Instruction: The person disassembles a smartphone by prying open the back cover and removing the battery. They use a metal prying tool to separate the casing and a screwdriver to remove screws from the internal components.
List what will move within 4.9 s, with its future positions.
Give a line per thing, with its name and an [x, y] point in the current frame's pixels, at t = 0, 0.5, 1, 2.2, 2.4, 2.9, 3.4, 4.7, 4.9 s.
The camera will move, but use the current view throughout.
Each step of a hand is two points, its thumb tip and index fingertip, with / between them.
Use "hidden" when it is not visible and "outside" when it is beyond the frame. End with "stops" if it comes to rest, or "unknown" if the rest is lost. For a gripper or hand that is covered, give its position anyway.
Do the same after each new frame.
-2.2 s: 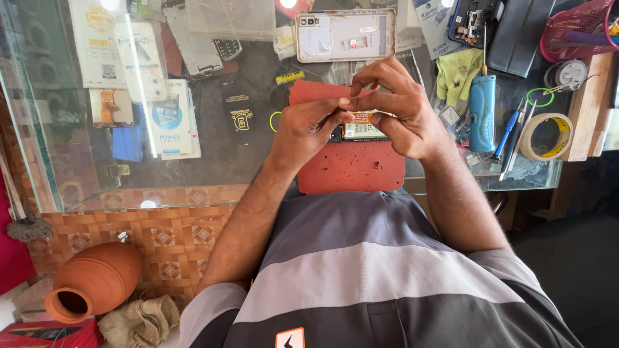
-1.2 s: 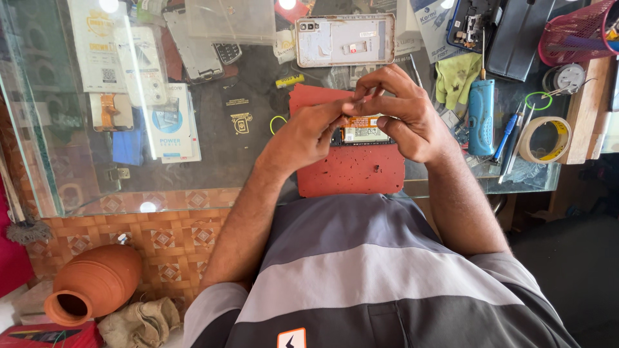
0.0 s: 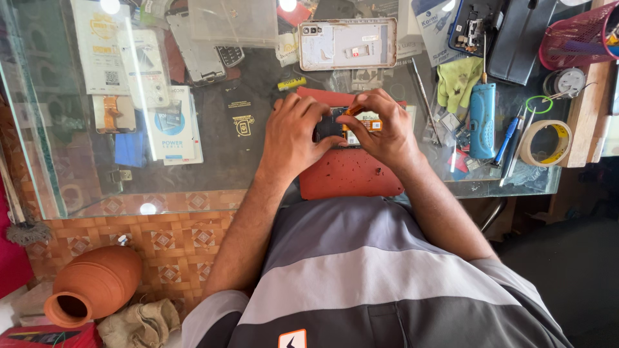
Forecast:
orange screwdriver: [353, 109] [365, 105] [410, 94] [343, 116] [348, 108] [345, 113] [355, 104] hidden hidden
opened smartphone body: [356, 129] [355, 131] [359, 128] [359, 128] [359, 128] [359, 128] [360, 129] [375, 136] [387, 125]
left hand: [346, 144]/[326, 115] [340, 121]/[333, 120] [344, 60]/[341, 61] [178, 114]/[192, 106] [191, 118]/[203, 107] [206, 109]/[218, 109] [347, 160]/[333, 115] [376, 153]/[371, 115] [380, 147]/[375, 107]
right hand: [339, 121]/[362, 97] [362, 113]/[382, 91] [398, 105]/[440, 74] [341, 125]/[345, 118] [340, 111]/[351, 103] [348, 122]/[353, 112] [347, 111]/[362, 94] [375, 113]/[389, 95] [388, 109]/[406, 86]

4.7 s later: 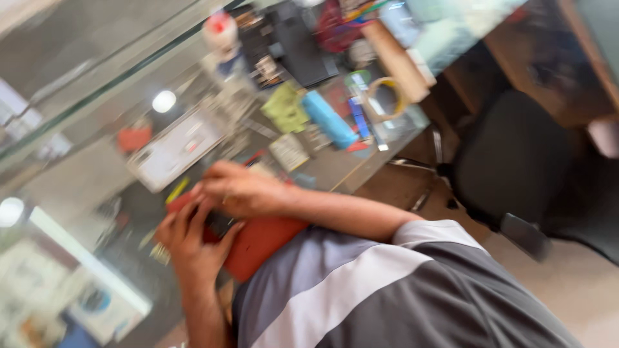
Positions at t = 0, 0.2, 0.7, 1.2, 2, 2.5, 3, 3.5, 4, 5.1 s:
orange screwdriver: hidden hidden [219, 176] [234, 166] [198, 222] [185, 259] [179, 262] [178, 252] [176, 265] [182, 245]
opened smartphone body: [224, 217] [223, 203] [227, 211] [229, 211] [211, 223] stops
left hand: [240, 224]/[208, 205] [234, 221]/[202, 200] [201, 215]/[198, 215] [196, 204]/[186, 204] [213, 261]/[145, 237] [206, 258]/[140, 240] [204, 260]/[153, 239] [207, 258]/[158, 238] [204, 257]/[147, 241] [209, 258]/[142, 241]
right hand: [209, 202]/[198, 189] [222, 187]/[210, 169] [220, 187]/[219, 157] [229, 179]/[238, 146] [203, 233]/[197, 212] [192, 257]/[176, 259] [190, 259]/[173, 263] [180, 256]/[165, 252] [190, 261]/[166, 267] [192, 243]/[169, 243]

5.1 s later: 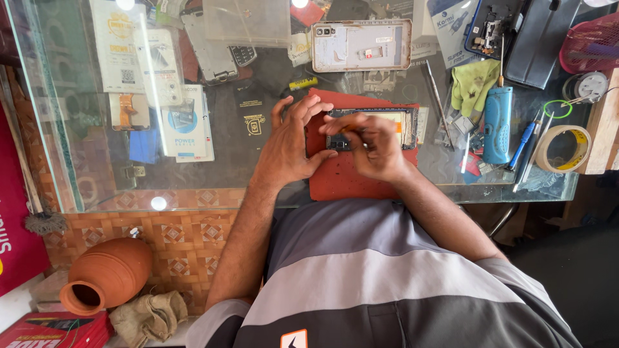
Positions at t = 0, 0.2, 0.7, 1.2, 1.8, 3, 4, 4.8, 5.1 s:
orange screwdriver: [348, 128] [362, 118] [351, 125] [345, 128] [331, 140] [417, 36] [341, 140] [330, 157] [330, 156]
left hand: [337, 155]/[315, 96] [337, 156]/[316, 98] [330, 153]/[320, 100] [329, 153]/[320, 102] [329, 150]/[315, 102] [335, 157]/[330, 104] [327, 149]/[323, 103] stops
right hand: [345, 132]/[354, 118] [354, 129]/[378, 104] [342, 133]/[363, 118] [338, 136]/[355, 122] [333, 142]/[333, 133] [409, 40]/[415, 29] [341, 146]/[354, 135] [333, 159]/[331, 159] [334, 165]/[336, 159]

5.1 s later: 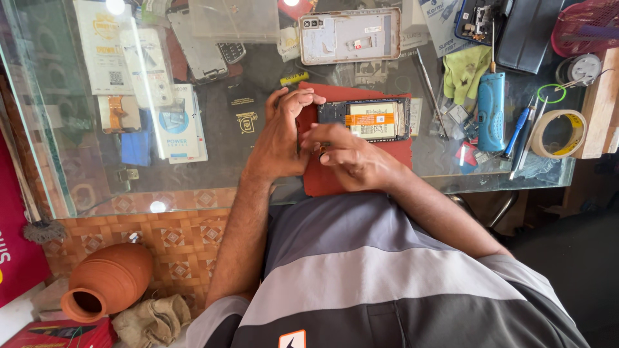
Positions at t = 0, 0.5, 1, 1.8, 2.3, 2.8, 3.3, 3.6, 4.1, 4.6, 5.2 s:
orange screwdriver: [322, 152] [325, 146] [327, 146] [402, 106] [383, 112] [366, 127] [384, 111] [380, 112] [435, 105] [449, 113] [425, 99]
opened smartphone body: [365, 121] [364, 119] [365, 120] [361, 120] [357, 121] [358, 121] [356, 123] [354, 123] [361, 126] [371, 122] [345, 123]
black inner cover plate: [331, 115] [331, 115] [331, 115] [331, 115] [331, 115] [331, 115] [328, 125] [326, 122] [340, 39] stops
left hand: [317, 144]/[311, 98] [327, 143]/[313, 98] [329, 148]/[314, 99] [325, 143]/[314, 100] [320, 146]/[314, 109] [327, 147]/[318, 103] [325, 149]/[309, 112] [322, 147]/[306, 102] [354, 67]/[334, 14] [377, 151]/[381, 111] [367, 149]/[366, 116]
right hand: [327, 161]/[328, 155] [329, 151]/[326, 145] [326, 156]/[330, 146] [392, 117]/[429, 82] [377, 122]/[406, 88] [356, 138]/[385, 119] [373, 119]/[409, 92] [373, 119]/[407, 91] [420, 113]/[472, 90] [430, 119]/[476, 110] [409, 107]/[455, 88]

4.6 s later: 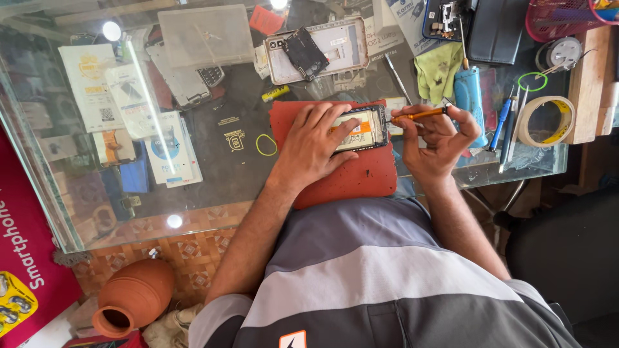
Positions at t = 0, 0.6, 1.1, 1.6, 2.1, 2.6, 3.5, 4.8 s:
orange screwdriver: [421, 114] [395, 103] [376, 88] [380, 84] [376, 84] [386, 86] [338, 117] [352, 160]
opened smartphone body: [348, 130] [324, 134] stops
small beige sticker strip: [377, 126] [377, 126] [377, 126] [377, 126] [377, 126] [377, 126] hidden [346, 138]
left hand: [358, 158]/[355, 119] [347, 157]/[342, 125] [346, 155]/[339, 126] [346, 156]/[339, 127] [347, 156]/[338, 127] [347, 157]/[329, 119] [348, 155]/[328, 123] [346, 153]/[336, 122]
right hand: [405, 121]/[445, 109] [383, 112]/[421, 90] [366, 98]/[400, 70] [368, 92]/[403, 63] [365, 91]/[400, 60] [380, 99]/[392, 56] [354, 124]/[353, 113] [368, 156]/[359, 146]

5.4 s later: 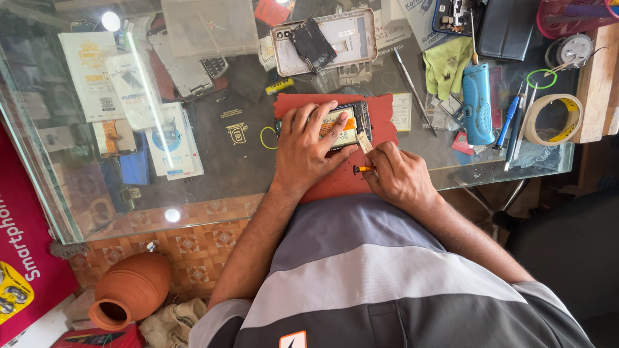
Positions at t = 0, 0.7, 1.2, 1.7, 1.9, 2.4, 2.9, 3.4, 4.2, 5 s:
orange screwdriver: [364, 169] [373, 169] [354, 114] [364, 91] [363, 90] [397, 96] [381, 102] [358, 102] [326, 132] [380, 92]
small beige sticker strip: [365, 143] [356, 162] [330, 131] [333, 120] [336, 117] hidden hidden hidden hidden hidden
left hand: [356, 148]/[342, 115] [361, 157]/[346, 118] [348, 146]/[338, 142] [356, 155]/[349, 134] [357, 153]/[348, 132] [356, 147]/[350, 117] [359, 152]/[349, 119] [359, 151]/[349, 120] [355, 150]/[348, 122] [362, 150]/[344, 112]
right hand: [369, 167]/[372, 158] [375, 168]/[379, 163] [353, 120]/[358, 110] [342, 116]/[368, 73] [338, 107]/[368, 72] [390, 100]/[422, 78] [373, 109]/[400, 101] [359, 107]/[372, 100] [353, 119]/[354, 103] [371, 106]/[406, 72]

